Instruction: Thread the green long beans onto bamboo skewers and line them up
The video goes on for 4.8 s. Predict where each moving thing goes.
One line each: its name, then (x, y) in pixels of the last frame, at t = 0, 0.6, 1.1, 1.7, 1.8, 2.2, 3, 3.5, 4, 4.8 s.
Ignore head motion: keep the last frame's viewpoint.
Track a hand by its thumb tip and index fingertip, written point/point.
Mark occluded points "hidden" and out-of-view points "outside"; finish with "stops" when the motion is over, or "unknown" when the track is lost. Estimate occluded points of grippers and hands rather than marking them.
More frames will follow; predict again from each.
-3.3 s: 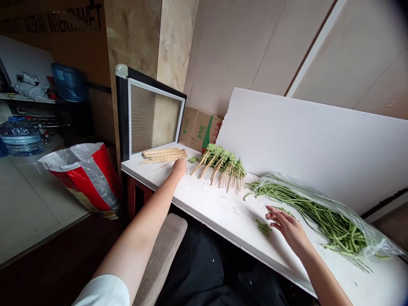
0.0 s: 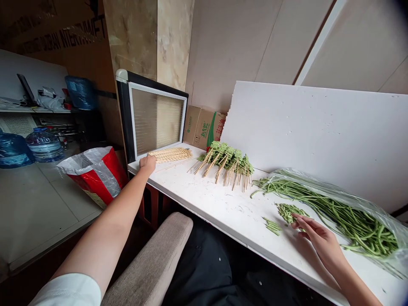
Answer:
bamboo skewer: hidden hidden hidden hidden (174, 146) (184, 142) (210, 156) (236, 176) (273, 194) (277, 196)
short green bean piece: (271, 222) (271, 222) (271, 222) (271, 222) (271, 222) (271, 222) (270, 222) (286, 210) (361, 205) (352, 208)
right hand: (298, 218)/(292, 215) (299, 219)/(292, 218) (306, 220)/(299, 221) (319, 217)/(309, 217) (319, 217)/(308, 216) (304, 223)/(295, 223) (273, 219)/(267, 219) (288, 211)/(283, 210) (373, 211)/(349, 202) (368, 212)/(341, 204)

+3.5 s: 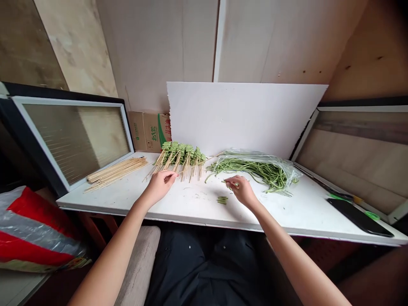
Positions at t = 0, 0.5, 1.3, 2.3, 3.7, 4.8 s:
bamboo skewer: (180, 169) (208, 174) (211, 175) (212, 174) (217, 181) (207, 176)
short green bean piece: (226, 182) (253, 162) (249, 165) (250, 166) (232, 176) (216, 173)
left hand: (177, 175)/(179, 177) (187, 180)/(189, 182) (187, 181)/(189, 184) (184, 180)/(185, 179) (187, 186)/(192, 190) (188, 184)/(191, 189)
right hand: (226, 182)/(224, 183) (256, 163)/(249, 161) (253, 165)/(245, 165) (252, 166)/(247, 166) (233, 177)/(232, 180) (225, 197)/(224, 198)

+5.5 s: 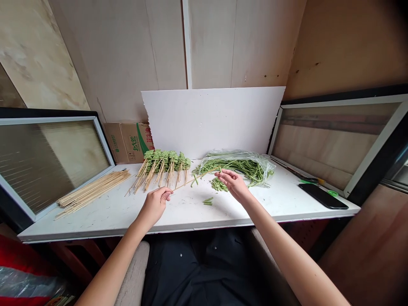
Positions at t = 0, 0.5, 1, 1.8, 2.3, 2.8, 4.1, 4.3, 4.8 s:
short green bean piece: (217, 173) (220, 171) (221, 170) (222, 169) (222, 169) (222, 170) (202, 180) (197, 178) (198, 179)
short green bean piece: (208, 200) (208, 200) (208, 200) (208, 200) (208, 200) (208, 200) (208, 200) (208, 200) (213, 182)
right hand: (222, 173)/(221, 170) (223, 172)/(222, 168) (224, 171)/(221, 170) (225, 170)/(223, 168) (224, 170)/(222, 168) (224, 170)/(222, 169) (206, 182)/(204, 182) (209, 193)/(207, 194) (213, 184)/(212, 182)

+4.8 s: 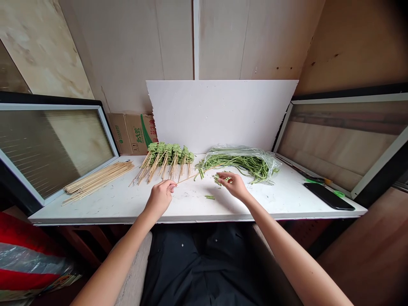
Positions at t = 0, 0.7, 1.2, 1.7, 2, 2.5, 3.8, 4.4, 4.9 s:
bamboo skewer: (194, 176) (198, 176) (198, 177) (199, 177) (199, 177) (198, 177) (204, 179) (195, 176) (195, 176)
short green bean piece: (200, 173) (202, 175) (202, 176) (201, 175) (201, 176) (200, 177) (208, 177) (200, 174) (199, 173)
short green bean piece: (202, 173) (204, 174) (204, 175) (203, 175) (203, 175) (203, 177) (210, 177) (202, 173) (201, 172)
short green bean piece: (218, 177) (229, 165) (229, 164) (229, 164) (229, 164) (227, 166) (212, 176) (204, 172) (203, 172)
short green bean piece: (209, 196) (209, 196) (209, 196) (209, 196) (209, 196) (209, 196) (209, 196) (210, 194) (213, 186)
right hand: (217, 179)/(216, 176) (232, 165)/(227, 164) (231, 166)/(226, 164) (231, 166)/(226, 165) (230, 166)/(226, 165) (229, 168)/(227, 166) (211, 177)/(213, 181) (209, 193)/(209, 196) (210, 188)/(211, 187)

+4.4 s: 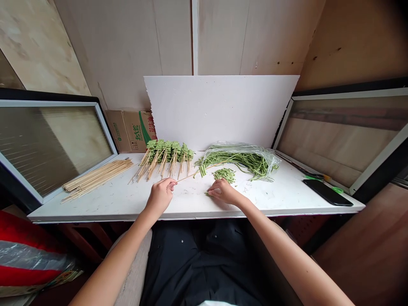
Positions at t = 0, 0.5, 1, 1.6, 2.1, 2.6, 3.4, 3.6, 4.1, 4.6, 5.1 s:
bamboo skewer: (195, 173) (194, 173) (199, 172) (199, 173) (200, 174) (200, 175) (204, 176) (204, 176) (191, 175) (192, 175) (197, 174)
short green bean piece: (210, 191) (213, 183) (230, 166) (231, 164) (230, 164) (229, 167) (215, 173) (211, 174) (203, 169) (203, 168) (205, 171)
short green bean piece: (210, 195) (210, 195) (210, 195) (210, 195) (210, 195) (210, 195) (210, 195) (210, 195) (210, 194) (211, 189) (227, 165)
right hand: (209, 190)/(209, 193) (210, 185)/(211, 184) (233, 165)/(230, 165) (232, 164)/(230, 164) (232, 164)/(229, 165) (230, 165)/(229, 166) (216, 173)/(215, 175) (212, 175)/(212, 177) (209, 196)/(209, 193) (210, 190)/(211, 190) (229, 164)/(224, 165)

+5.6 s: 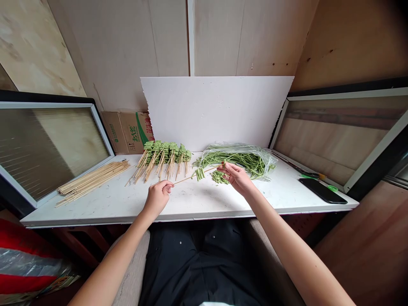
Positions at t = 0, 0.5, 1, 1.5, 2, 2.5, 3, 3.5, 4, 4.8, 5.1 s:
short green bean piece: (224, 164) (223, 165) (222, 166) (222, 166) (223, 165) (226, 161) (226, 163) (223, 164) (222, 165) (224, 164) (216, 170)
left hand: (168, 185)/(173, 188) (165, 186)/(172, 187) (163, 189)/(172, 188) (161, 190)/(171, 187) (158, 189)/(170, 186) (158, 189)/(171, 186) (161, 190)/(171, 187) (161, 191)/(171, 188) (163, 194)/(172, 192) (165, 187)/(171, 189) (166, 188)/(172, 190)
right hand: (226, 165)/(222, 165) (225, 166)/(222, 165) (222, 167)/(221, 167) (222, 166)/(222, 168) (222, 165)/(223, 167) (225, 163)/(224, 165) (224, 165)/(222, 168) (222, 166)/(221, 170) (221, 169)/(219, 167) (223, 165)/(224, 169) (214, 171)/(216, 174)

